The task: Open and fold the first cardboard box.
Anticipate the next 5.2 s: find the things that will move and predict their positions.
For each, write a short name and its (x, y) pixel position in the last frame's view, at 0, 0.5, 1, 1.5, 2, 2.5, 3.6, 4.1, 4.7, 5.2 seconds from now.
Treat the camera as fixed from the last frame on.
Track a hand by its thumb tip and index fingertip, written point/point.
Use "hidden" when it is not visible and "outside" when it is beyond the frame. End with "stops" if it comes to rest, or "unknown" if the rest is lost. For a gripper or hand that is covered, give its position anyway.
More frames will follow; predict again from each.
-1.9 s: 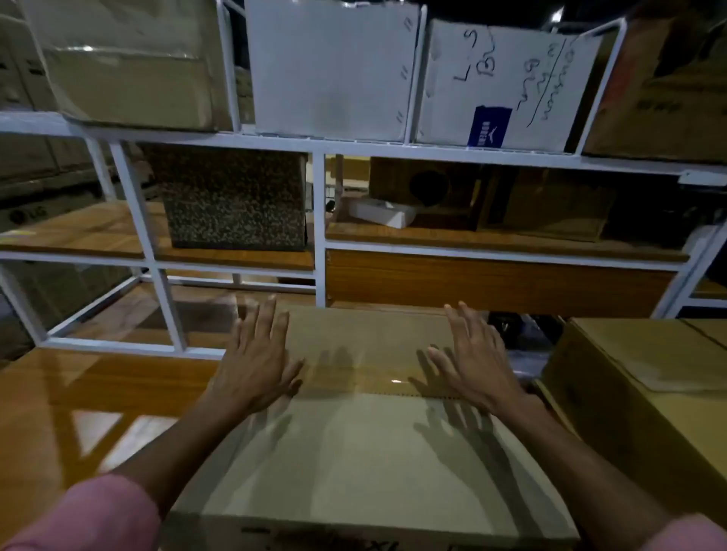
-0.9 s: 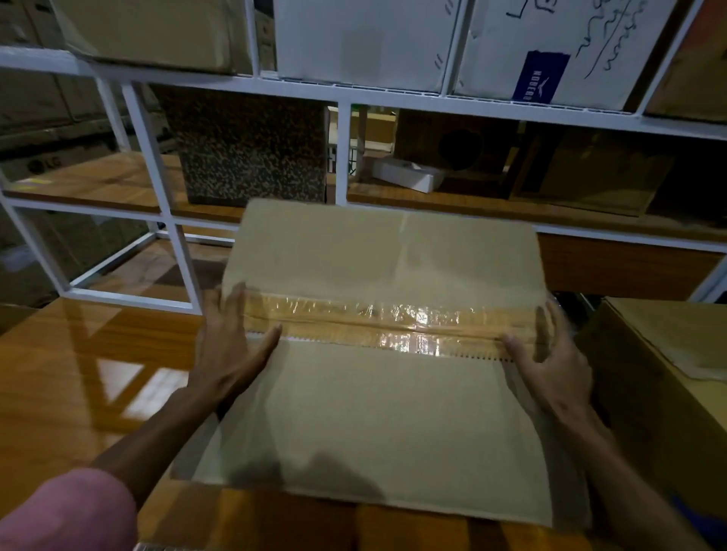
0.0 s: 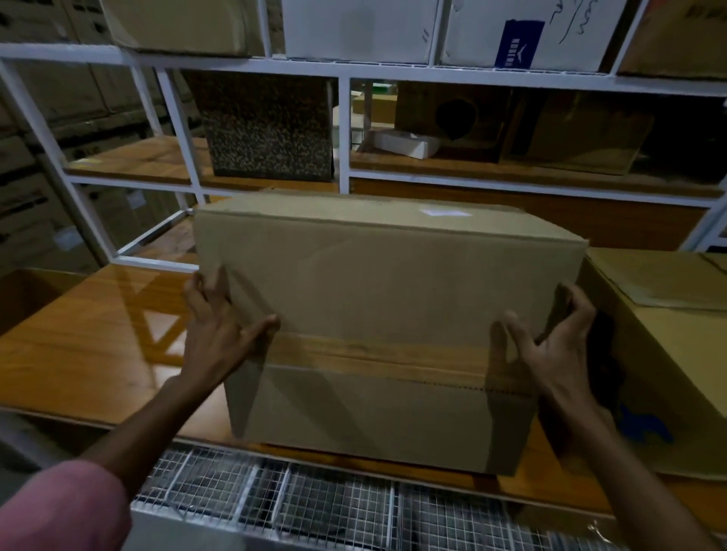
large plain brown cardboard box: (384, 329) (374, 336) (349, 337) (341, 356) (349, 339) (344, 375) (341, 354) (340, 348) (339, 367) (302, 403)
left hand: (278, 319)/(220, 263) (248, 310)/(228, 238) (218, 327)/(188, 283) (183, 396)/(142, 360) (180, 439)/(141, 411) (210, 454)/(200, 421) (270, 313)/(249, 279) (251, 319)/(231, 301) (273, 266)/(258, 243) (251, 314)/(242, 331)
right hand: (507, 317)/(562, 284) (515, 320)/(533, 254) (508, 359)/(542, 311) (530, 433)/(579, 417) (518, 476)/(563, 462) (458, 508)/(478, 486) (368, 341)/(377, 328) (375, 319)/(383, 306) (386, 236)/(390, 239) (360, 336)/(345, 343)

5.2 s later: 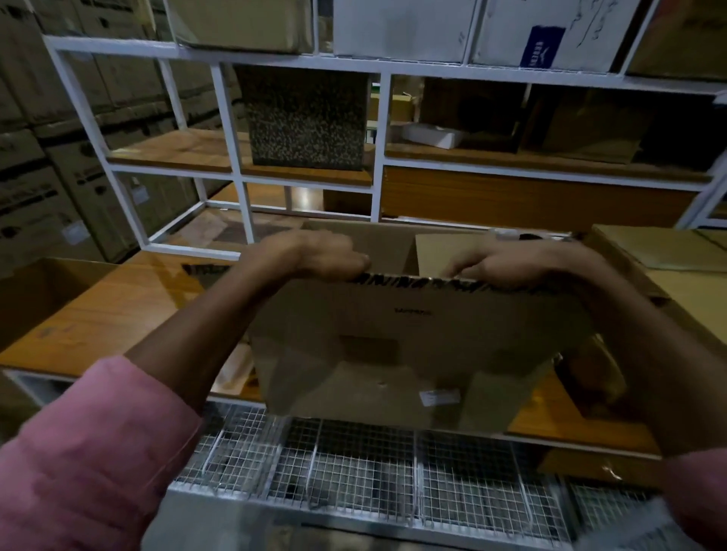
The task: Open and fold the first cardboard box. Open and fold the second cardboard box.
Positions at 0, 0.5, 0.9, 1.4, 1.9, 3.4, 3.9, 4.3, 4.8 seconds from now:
large plain brown cardboard box: (409, 329) (385, 335) (380, 319) (342, 324) (334, 324) (337, 308) stops
yellow-brown Flipkart box with blue logo: (670, 290) (670, 290) (670, 290) (670, 290) (670, 290) (670, 290) (670, 290) outside outside
left hand: (369, 259)/(355, 275) (365, 355)/(350, 352) (354, 347)/(347, 340) (292, 349)/(279, 349) (296, 358)/(289, 346) (685, 286)/(644, 260) (691, 261)/(651, 243) (694, 259)/(638, 242) (713, 212)/(708, 151)
right hand: (455, 275)/(437, 284) (401, 356)/(408, 352) (354, 330)/(368, 344) (441, 321)/(469, 298) (430, 376)/(452, 367) outside outside outside outside

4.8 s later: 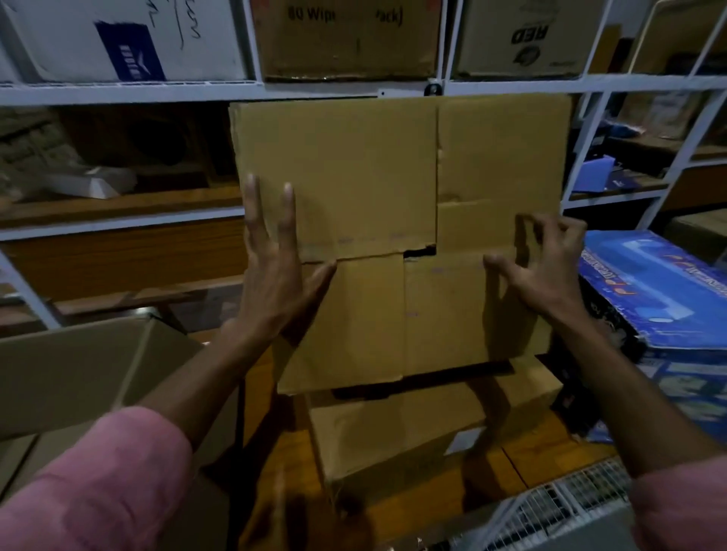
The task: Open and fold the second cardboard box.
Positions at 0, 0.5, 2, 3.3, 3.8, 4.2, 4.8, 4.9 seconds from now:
yellow-brown Flipkart box with blue logo: (403, 239) (399, 273) (401, 342) (401, 337) (401, 368) (376, 373) (379, 377) (383, 375)
left hand: (336, 258)/(284, 186) (312, 304)/(275, 241) (300, 464)/(282, 426) (287, 346)/(256, 323) (285, 256)/(261, 309) (315, 437)/(305, 429) (335, 394)/(322, 405) (345, 381)/(336, 391)
right hand: (485, 256)/(524, 217) (474, 287)/(518, 241) (466, 406)/(490, 391) (340, 303)/(347, 285) (370, 269)/(364, 274) (360, 423)/(345, 384) (366, 370)/(391, 358) (383, 357)/(404, 321)

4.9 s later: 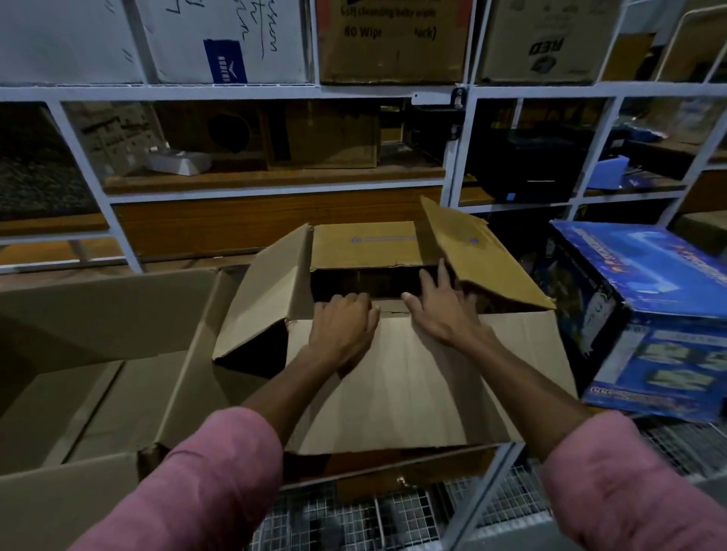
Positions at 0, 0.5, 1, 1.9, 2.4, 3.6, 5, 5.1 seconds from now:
yellow-brown Flipkart box with blue logo: (403, 318) (412, 323) (409, 322) (399, 351) (410, 348) (405, 322) (414, 329) (415, 323)
left hand: (376, 304)/(368, 314) (383, 309)/(375, 317) (398, 335)/(381, 326) (399, 369)/(381, 364) (386, 335)/(374, 337) (369, 284)/(360, 262) (355, 423)/(328, 351) (352, 415)/(330, 354)
right hand: (405, 292)/(423, 270) (481, 285)/(505, 266) (450, 311)/(455, 316) (451, 355)/(457, 362) (408, 334)/(409, 330) (395, 268)/(402, 248) (507, 407)/(530, 341) (508, 393)/(535, 343)

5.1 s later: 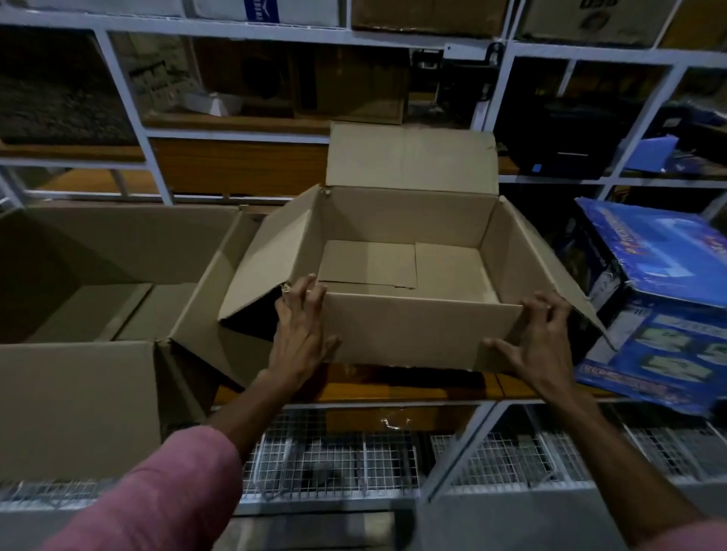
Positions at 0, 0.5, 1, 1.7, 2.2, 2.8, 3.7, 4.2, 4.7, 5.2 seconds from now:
yellow-brown Flipkart box with blue logo: (409, 273) (415, 203) (233, 163) outside outside (27, 257) (29, 286) outside (9, 269) (15, 269)
left hand: (339, 344)/(324, 286) (305, 285)/(293, 239) (108, 267)/(39, 220) outside outside outside outside outside outside/(3, 293) (13, 294)/(23, 291)
right hand: (486, 346)/(520, 303) (514, 296)/(557, 266) (363, 253)/(387, 217) (57, 277)/(98, 240) (69, 278)/(109, 246) (100, 271)/(145, 245) (71, 296)/(98, 304) (47, 295)/(88, 289) (118, 286)/(157, 268) (150, 285)/(182, 283)

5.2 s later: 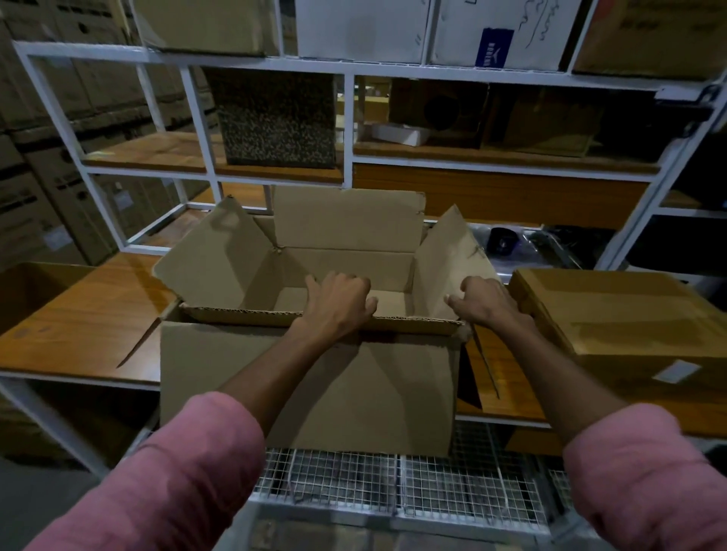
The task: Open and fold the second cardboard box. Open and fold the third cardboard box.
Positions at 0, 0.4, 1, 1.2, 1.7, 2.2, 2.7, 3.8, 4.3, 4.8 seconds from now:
yellow-brown Flipkart box with blue logo: (329, 273) (328, 267) (326, 271) (333, 273) (295, 281) stops
small iced tea cardboard box: (625, 329) (625, 329) (625, 329) (625, 329) (625, 329) (625, 329) (608, 329) (637, 310) (645, 307) (633, 312)
left hand: (370, 294)/(360, 293) (374, 295)/(362, 292) (450, 290)/(438, 251) (494, 285)/(482, 240) (607, 301)/(586, 271) (607, 312)/(573, 297) (579, 290)/(548, 281) (576, 319)/(559, 292) (609, 264)/(585, 253) (590, 241)/(565, 235)
right hand: (445, 294)/(464, 295) (456, 299)/(472, 309) (459, 267)/(475, 243) (496, 265)/(514, 239) (638, 286)/(651, 275) (664, 309)/(665, 309) (675, 296)/(686, 296) outside outside (714, 261)/outside

